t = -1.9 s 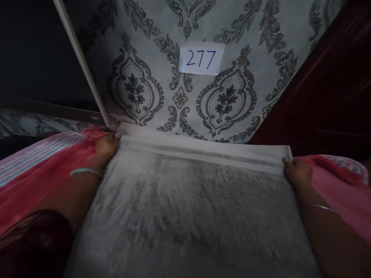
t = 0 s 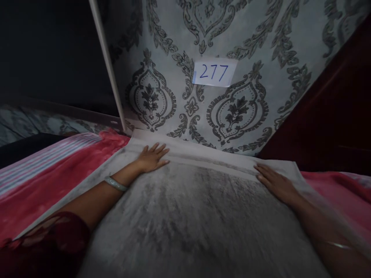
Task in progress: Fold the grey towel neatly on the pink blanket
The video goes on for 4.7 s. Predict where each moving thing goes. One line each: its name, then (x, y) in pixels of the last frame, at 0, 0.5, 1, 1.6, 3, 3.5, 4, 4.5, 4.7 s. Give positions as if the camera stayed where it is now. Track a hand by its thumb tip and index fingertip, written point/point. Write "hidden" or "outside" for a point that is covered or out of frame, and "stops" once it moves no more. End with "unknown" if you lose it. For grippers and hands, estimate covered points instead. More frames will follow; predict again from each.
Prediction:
grey towel: (200, 212) (200, 212) (200, 212) (200, 212) (186, 258) (192, 259) (198, 267) (201, 262) (189, 252)
left hand: (169, 162)/(169, 150) (152, 151)/(141, 144) (144, 193)/(151, 173) (86, 202)/(95, 183) (37, 211)/(47, 196) (47, 205)/(58, 196) (45, 210)/(62, 196) (131, 244)/(143, 222) (130, 233)/(138, 221)
right hand: (256, 174)/(252, 168) (268, 172)/(272, 173) (265, 226)/(256, 202) outside outside unknown

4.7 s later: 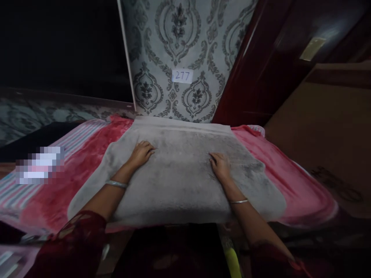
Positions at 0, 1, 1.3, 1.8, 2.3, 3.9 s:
grey towel: (180, 171) (178, 168) (189, 172) (189, 169) (183, 176) (195, 165)
left hand: (154, 153)/(155, 151) (153, 148)/(152, 149) (142, 152)/(142, 150) (133, 148)/(135, 148) (129, 144)/(130, 145) (98, 92)/(98, 93)
right hand: (211, 160)/(208, 155) (242, 161)/(238, 156) (244, 162)/(241, 160) (244, 163)/(242, 161) (248, 160)/(245, 158) (306, 123)/(301, 120)

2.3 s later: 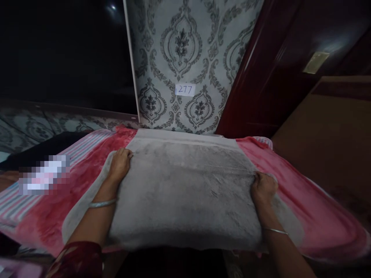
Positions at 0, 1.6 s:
grey towel: (185, 189) (196, 185)
left hand: (132, 155)/(133, 156) (102, 109)/(104, 108)
right hand: (256, 175)/(253, 173) (320, 139)/(313, 135)

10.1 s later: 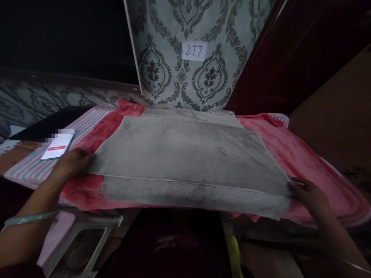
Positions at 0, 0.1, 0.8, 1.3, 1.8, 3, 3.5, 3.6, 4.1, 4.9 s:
grey towel: (191, 158) (189, 156) (189, 156) (189, 156) (189, 156) (188, 145) (192, 147) (192, 145) (189, 146) (190, 154)
left hand: (96, 155)/(88, 158) (104, 145)/(99, 142) (180, 147)/(181, 136) (136, 125)/(135, 120) (160, 122)/(158, 117) (170, 132)/(170, 124) unknown
right hand: (287, 180)/(287, 179) (276, 171)/(277, 166) (199, 150)/(197, 141) (228, 143)/(229, 136) (226, 138)/(227, 132) (252, 129)/(251, 130) (268, 145)/(266, 146) (271, 153)/(270, 154) (284, 168)/(283, 174) (289, 174)/(287, 179)

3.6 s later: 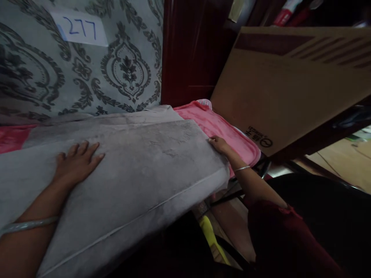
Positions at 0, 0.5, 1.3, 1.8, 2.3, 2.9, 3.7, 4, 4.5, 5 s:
grey towel: (130, 171) (118, 185) (120, 202) (120, 218) (120, 218) (120, 218) (132, 196) (136, 193) (131, 181) (131, 181)
right hand: (209, 140)/(208, 140) (220, 150)/(220, 155) (224, 154)/(223, 158) (214, 156)/(213, 146) (197, 174)/(193, 162) (143, 225)/(133, 220) (145, 219)/(140, 220) (136, 229)/(137, 226) (120, 234)/(98, 225) (118, 235)/(102, 222)

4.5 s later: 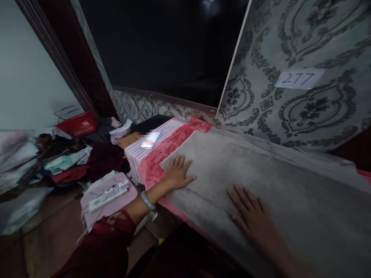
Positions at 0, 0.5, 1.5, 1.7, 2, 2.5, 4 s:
left hand: (196, 177)/(191, 162) (206, 167)/(203, 153) (220, 141)/(211, 135) (235, 145)/(229, 137) (237, 150)/(235, 142) (203, 134)/(199, 129) (227, 199)/(232, 183)
right hand: (232, 213)/(228, 192) (230, 212)/(225, 192) outside (356, 193)/(357, 184) outside outside (244, 202)/(240, 185)

